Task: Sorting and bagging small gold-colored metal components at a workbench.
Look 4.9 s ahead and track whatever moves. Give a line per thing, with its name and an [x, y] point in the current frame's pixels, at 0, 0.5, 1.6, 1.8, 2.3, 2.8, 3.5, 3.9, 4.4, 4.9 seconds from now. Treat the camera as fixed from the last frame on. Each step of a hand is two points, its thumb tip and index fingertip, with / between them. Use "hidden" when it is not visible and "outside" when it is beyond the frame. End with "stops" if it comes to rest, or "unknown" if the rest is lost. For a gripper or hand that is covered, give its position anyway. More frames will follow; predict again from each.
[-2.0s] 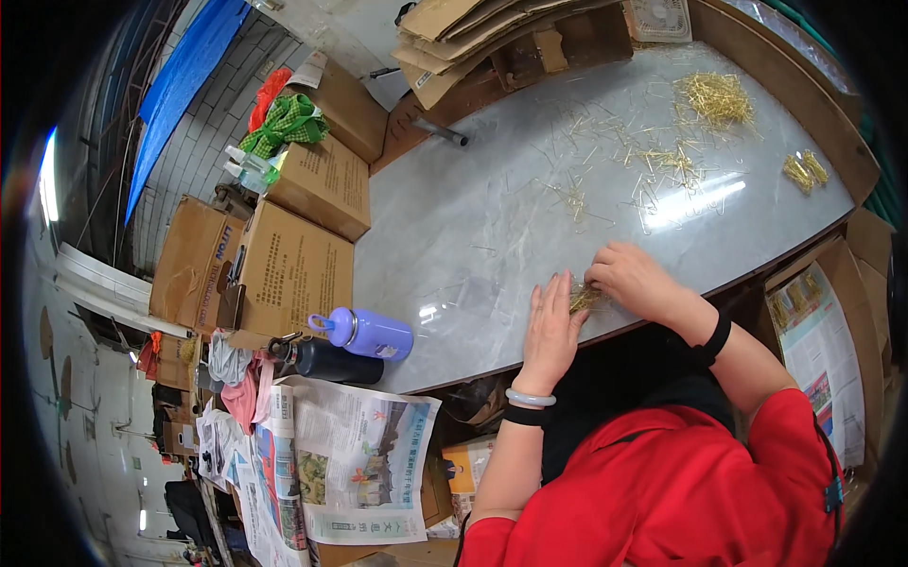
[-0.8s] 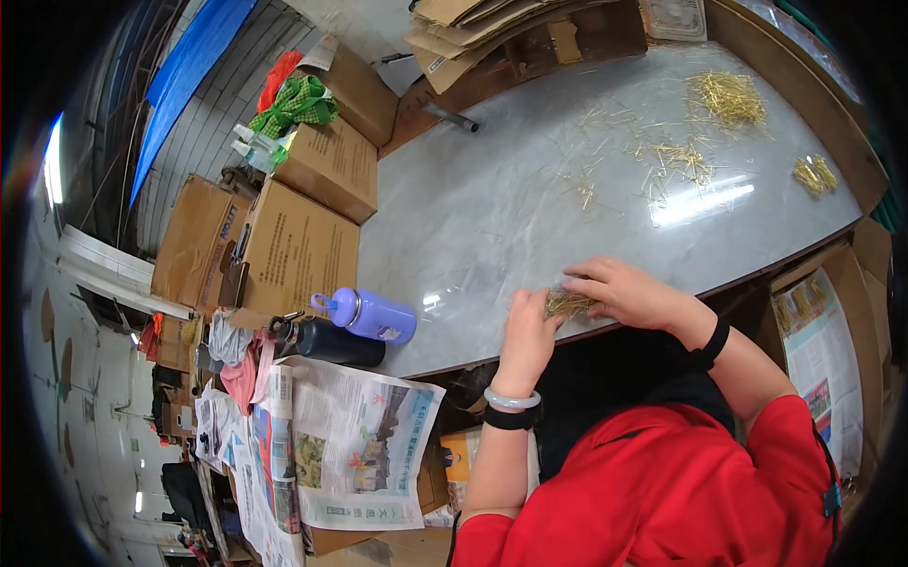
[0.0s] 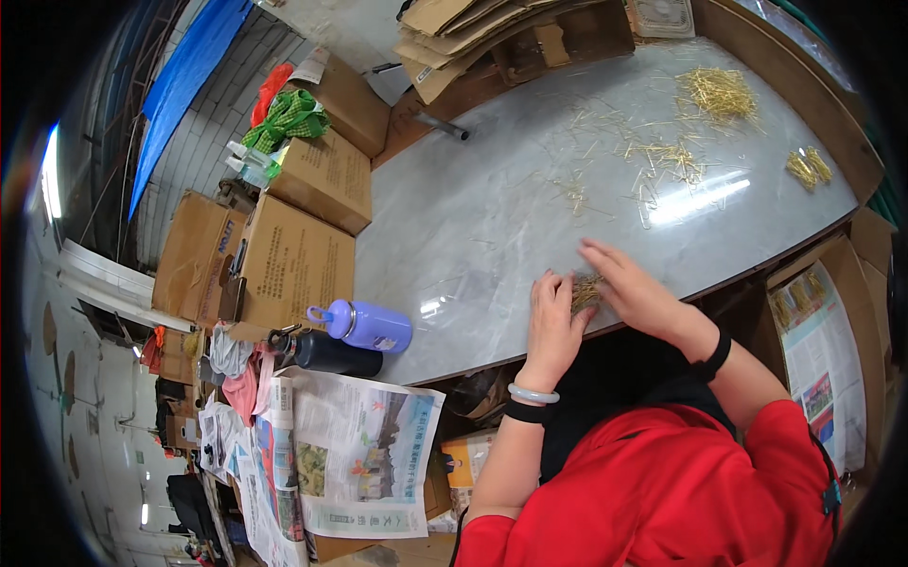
thick bunch of gold pins: [583, 292] [588, 290] [568, 299] [564, 299] [570, 302] [567, 304] [576, 304] [580, 298] [587, 306] [595, 293]
left hand: [588, 312]/[569, 274] [582, 305]/[567, 267] [564, 321]/[539, 271] [558, 325]/[539, 290] [540, 317]/[534, 296] [554, 319]/[554, 286] [586, 327]/[558, 285] [580, 317]/[572, 281] [590, 317]/[577, 284] [588, 314]/[578, 282]
right hand: [608, 289]/[583, 249] [628, 293]/[589, 263] [597, 311]/[578, 283] [590, 314]/[572, 289] [598, 304]/[577, 294] [597, 314]/[581, 311] [596, 312]/[578, 282] [595, 307]/[576, 265] [598, 309]/[582, 280] [569, 228]/[555, 194]

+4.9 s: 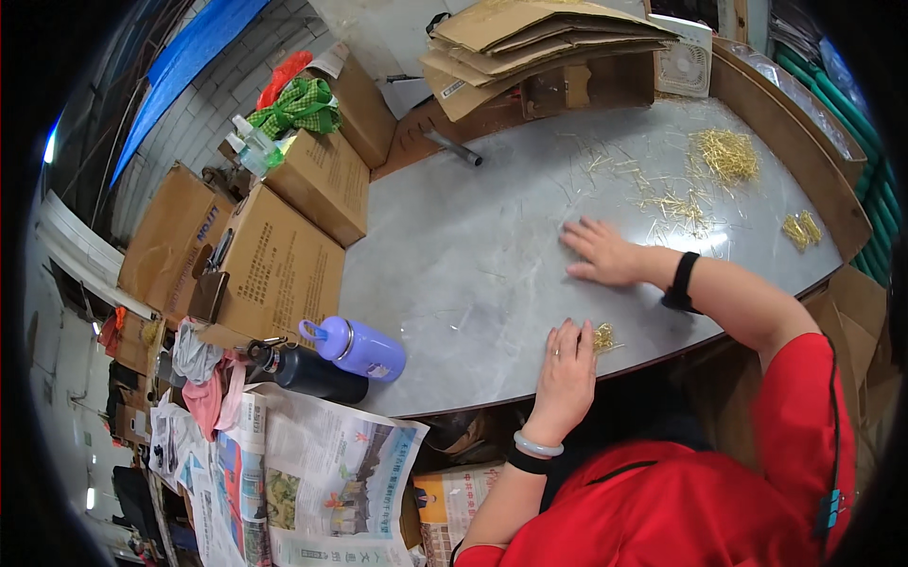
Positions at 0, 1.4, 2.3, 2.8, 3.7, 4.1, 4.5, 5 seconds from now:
right hand: [573, 270]/[563, 235] [533, 326]/[528, 321] [615, 322]/[595, 302] [600, 342]/[580, 321] [561, 277]/[528, 280] [581, 249]/[573, 219] [561, 212]/[557, 187] [585, 307]/[555, 291]

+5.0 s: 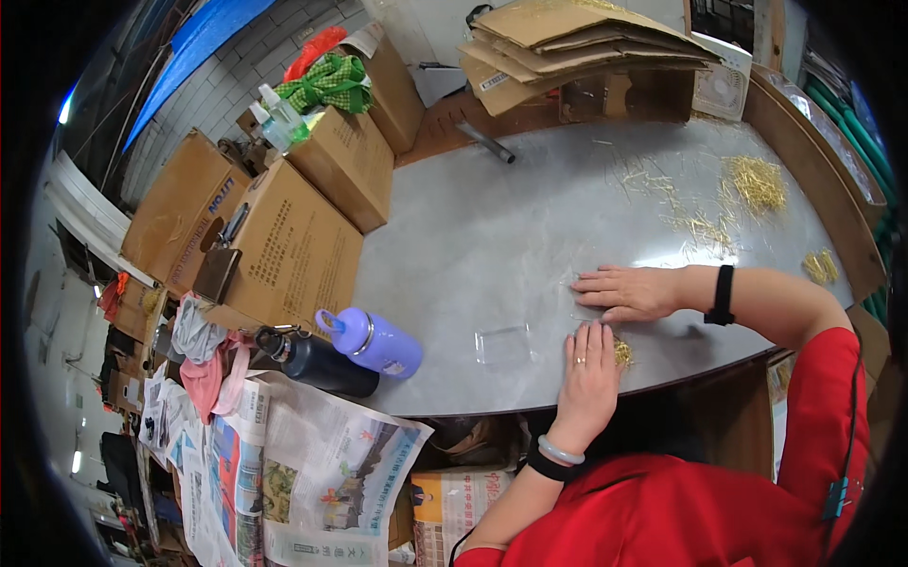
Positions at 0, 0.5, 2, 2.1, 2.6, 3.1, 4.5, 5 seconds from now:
left hand: [619, 366]/[605, 328] [614, 364]/[601, 327] [612, 353]/[602, 316] [610, 354]/[601, 318] [607, 361]/[604, 324] [609, 362]/[595, 317] [596, 372]/[603, 314] [591, 361]/[601, 321]
right hand: [608, 319]/[579, 299] [622, 309]/[604, 303] [632, 336]/[628, 296] [648, 330]/[646, 292] [614, 314]/[607, 307] [630, 336]/[625, 325] [629, 375]/[611, 330] [618, 370]/[607, 342]

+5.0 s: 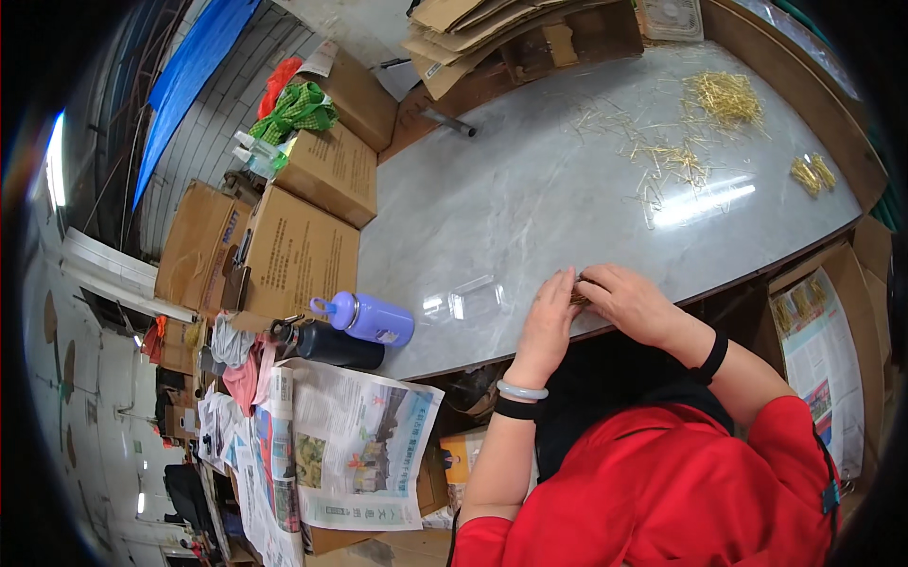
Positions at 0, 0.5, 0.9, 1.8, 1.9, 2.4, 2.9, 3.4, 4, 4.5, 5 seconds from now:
clear plastic blister tray: [475, 298] [475, 298] [501, 308] [576, 370] [573, 349] [575, 300] [587, 290] [590, 286] [594, 291] [593, 288] [548, 284]
thick bunch of gold pins: [579, 295] [569, 297] [574, 295] [579, 370] [578, 346] [577, 299] [588, 290] [590, 287] [595, 292] [595, 286] [548, 284]
left hand: [570, 306]/[570, 265] [459, 305]/[447, 292] [479, 315]/[478, 322] [568, 383]/[570, 384] [562, 355]/[565, 352] [581, 323]/[549, 291] [591, 310]/[569, 272] [590, 310]/[581, 277] [590, 315]/[584, 283] [594, 312]/[582, 278] [591, 330]/[575, 301]
right hand: [596, 311]/[578, 284] [599, 301]/[579, 279] [604, 298]/[584, 277] [616, 371]/[589, 357] [613, 348]/[590, 330] [605, 302]/[585, 277] [615, 316]/[600, 276] [604, 282]/[603, 269] [607, 285]/[605, 271] [645, 229]/[641, 192] [625, 293]/[618, 239]

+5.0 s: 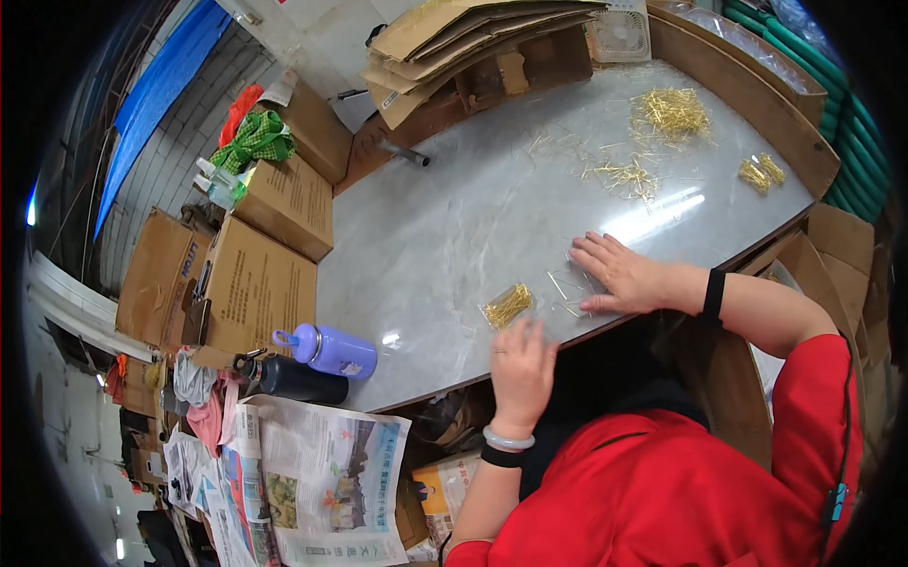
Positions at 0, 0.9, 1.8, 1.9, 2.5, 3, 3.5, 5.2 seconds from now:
clear plastic blister tray: [508, 305] [498, 286] stops
thick bunch of gold pins: [508, 305] [498, 286] stops
left hand: [554, 346]/[536, 319] [584, 317]/[565, 276] [586, 315]/[564, 277] [587, 315]/[565, 277] [585, 314]/[560, 276] [585, 314]/[557, 277] [578, 318]/[548, 280] [579, 309]/[568, 274]
right hand: [584, 307]/[573, 256] [628, 219]/[609, 203] [599, 219]/[584, 204] [602, 204]/[591, 188] [597, 223]/[586, 203] [636, 209]/[639, 183] [580, 271]/[572, 237] [594, 293]/[579, 269]

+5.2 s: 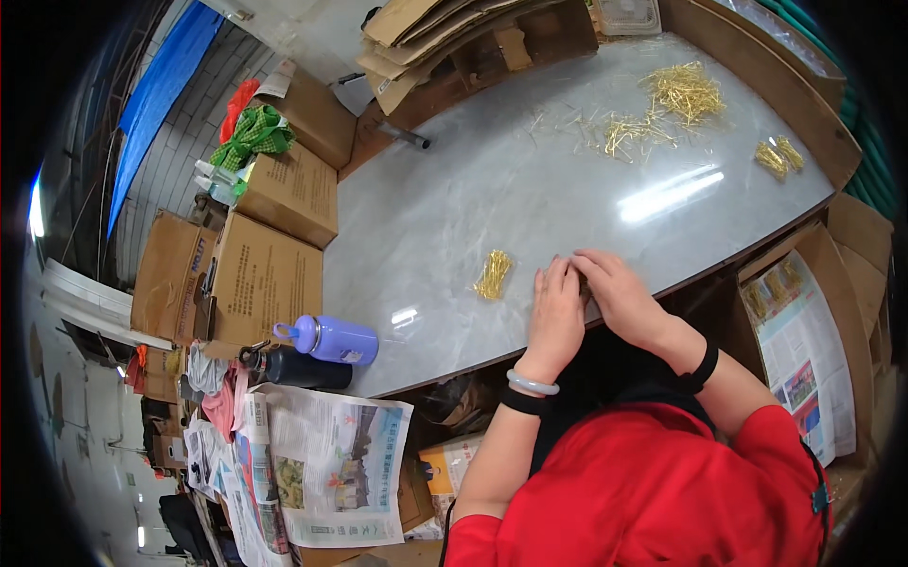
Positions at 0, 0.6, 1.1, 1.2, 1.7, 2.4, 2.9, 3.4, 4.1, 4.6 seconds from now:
clear plastic blister tray: [492, 275] [492, 275] [492, 275] [492, 275] [492, 275] [492, 275] [492, 275] [492, 275] [493, 272] [533, 353]
thick bunch of gold pins: [492, 275] [492, 275] [492, 275] [492, 275] [492, 275] [492, 275] [492, 275] [492, 275] [493, 272] [530, 353]
small bunch of gold pins: [583, 288] [572, 290] [581, 283] [576, 280] [581, 272] [566, 291] [573, 294] [568, 304] [547, 299] [560, 289]
left hand: [582, 297]/[571, 259] [558, 305]/[543, 273] [579, 297]/[566, 271] [578, 297]/[567, 270] [582, 298]/[571, 268] [561, 306]/[545, 277] [564, 307]/[557, 275] [557, 311]/[557, 284] [473, 289]/[480, 298] [505, 365]/[511, 367]
right hand: [597, 281]/[581, 256] [600, 291]/[591, 276] [602, 298]/[581, 258] [591, 294]/[570, 248] [606, 270]/[589, 248] [585, 298]/[572, 283] [585, 300]/[565, 254] [576, 309]/[562, 276] [571, 304]/[565, 292] [583, 285]/[579, 280]

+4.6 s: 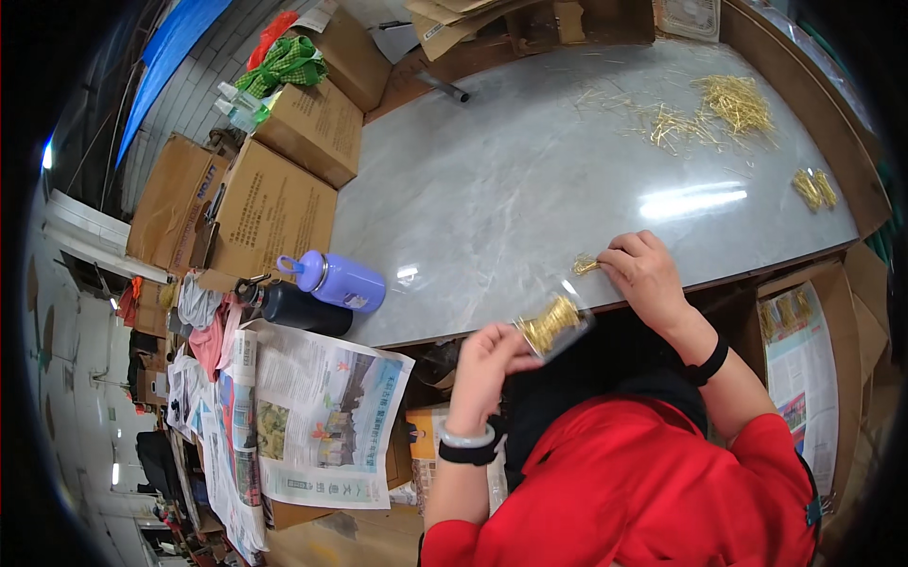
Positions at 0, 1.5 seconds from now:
clear plastic blister tray: [552, 325] [606, 272]
thick bunch of gold pins: [549, 325] [603, 271]
left hand: [518, 333]/[524, 337] [599, 287]/[583, 248]
right hand: [610, 265]/[607, 259] [637, 262]/[625, 237]

